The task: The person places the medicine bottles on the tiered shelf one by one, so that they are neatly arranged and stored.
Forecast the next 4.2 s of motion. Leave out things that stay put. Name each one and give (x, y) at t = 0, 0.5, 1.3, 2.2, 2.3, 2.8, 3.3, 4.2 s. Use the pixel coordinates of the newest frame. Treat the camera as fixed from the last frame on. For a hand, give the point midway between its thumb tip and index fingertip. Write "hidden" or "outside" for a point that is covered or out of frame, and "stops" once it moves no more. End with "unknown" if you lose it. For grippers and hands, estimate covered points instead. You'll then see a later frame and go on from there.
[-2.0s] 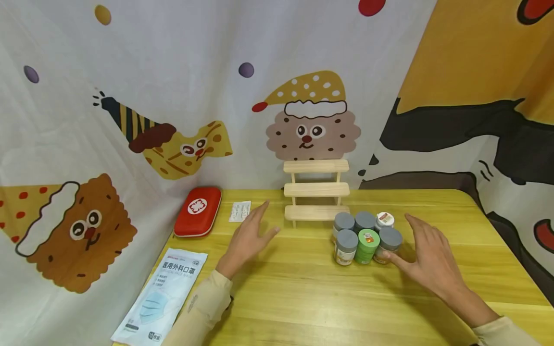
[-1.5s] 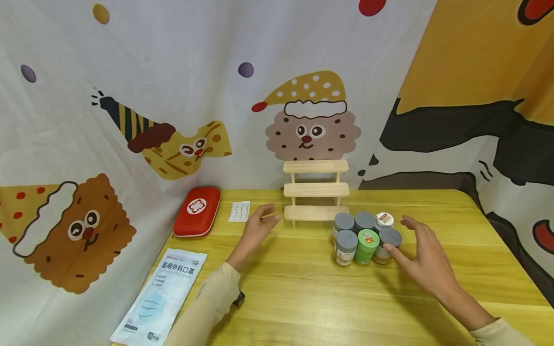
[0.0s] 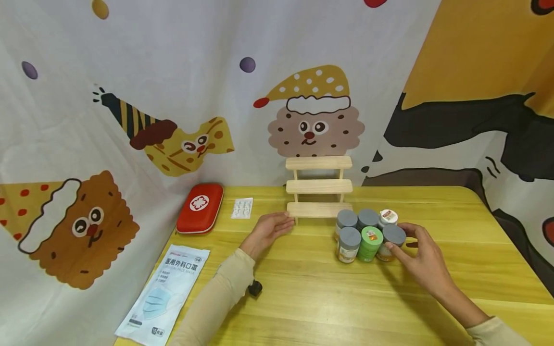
gray-capped medicine bottle with orange and white label: (391, 242) (392, 243) (406, 232) (379, 199) (375, 194) (352, 176) (328, 162) (305, 149)
right hand: (397, 236) (398, 237) (413, 224) (387, 190) (381, 185) (356, 164) (331, 152) (306, 139)

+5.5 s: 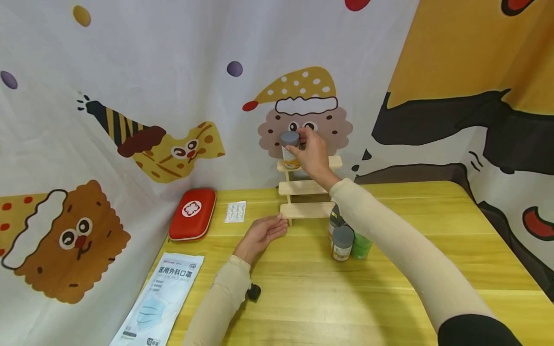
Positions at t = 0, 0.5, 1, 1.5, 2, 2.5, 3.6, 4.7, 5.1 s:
green medicine bottle: (362, 248) (362, 248) (362, 248) (362, 248) (362, 248) (362, 248) (363, 242) (365, 243) (370, 238)
right hand: (293, 138) (301, 139) (313, 139) (331, 160) (346, 189) (359, 216) (369, 236) (371, 237) (373, 232)

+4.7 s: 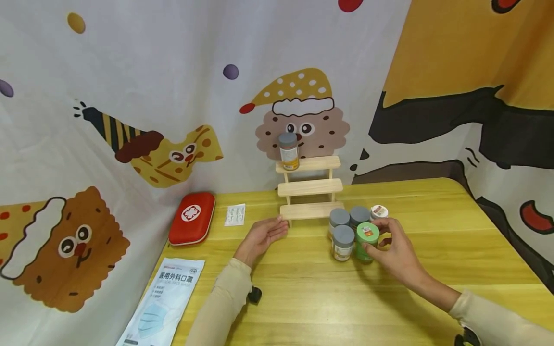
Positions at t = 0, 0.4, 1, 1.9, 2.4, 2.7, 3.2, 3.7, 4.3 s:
green medicine bottle: (365, 241) (370, 236) (372, 213) (344, 168) (333, 156) (326, 151) (314, 150) (311, 149) (308, 149)
right hand: (371, 236) (373, 231) (376, 206) (348, 160) (338, 146) (332, 140) (319, 140) (315, 140) (313, 139)

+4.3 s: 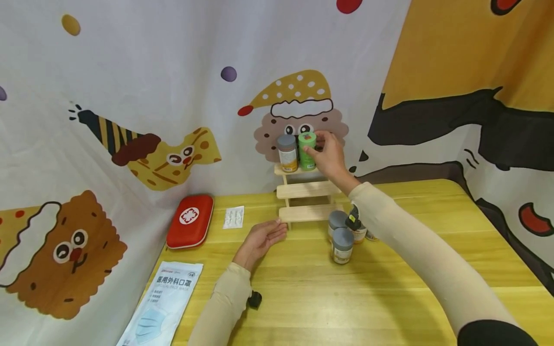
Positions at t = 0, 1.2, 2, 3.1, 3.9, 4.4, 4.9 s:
right hand: (312, 140) (324, 154) (342, 184) (346, 219) (347, 240) stops

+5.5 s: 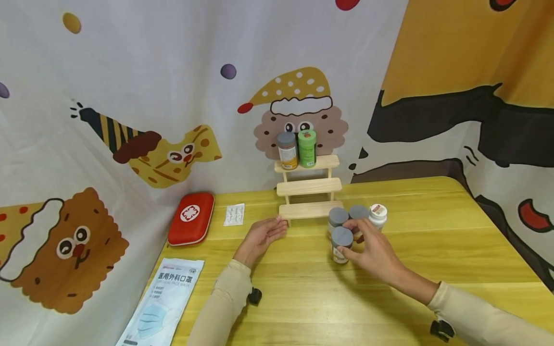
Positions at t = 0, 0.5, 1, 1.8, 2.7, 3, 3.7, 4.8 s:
gray-capped medicine bottle with white label: (341, 245) (342, 241) (345, 229) (352, 193) (337, 159) (335, 154) (331, 146) (327, 145)
right hand: (344, 240) (346, 234) (349, 221) (357, 183) (341, 148) (338, 142) (334, 134) (331, 133)

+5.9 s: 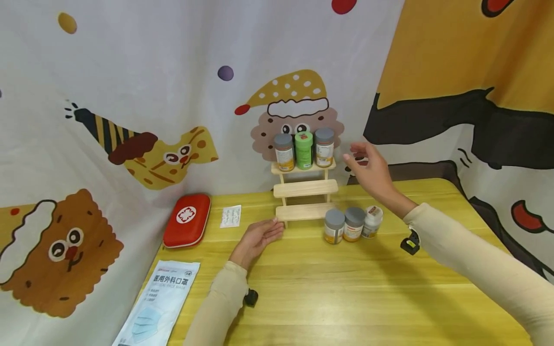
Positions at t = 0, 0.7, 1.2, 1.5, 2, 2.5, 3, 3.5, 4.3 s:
small white medicine bottle: (372, 221) (372, 221) (372, 221) (372, 221) (372, 221) (372, 221) (372, 220) (375, 212) (370, 199)
right hand: (350, 150) (371, 182) (377, 203) (378, 209) (375, 212) (375, 214) (376, 212) (381, 203) (377, 192)

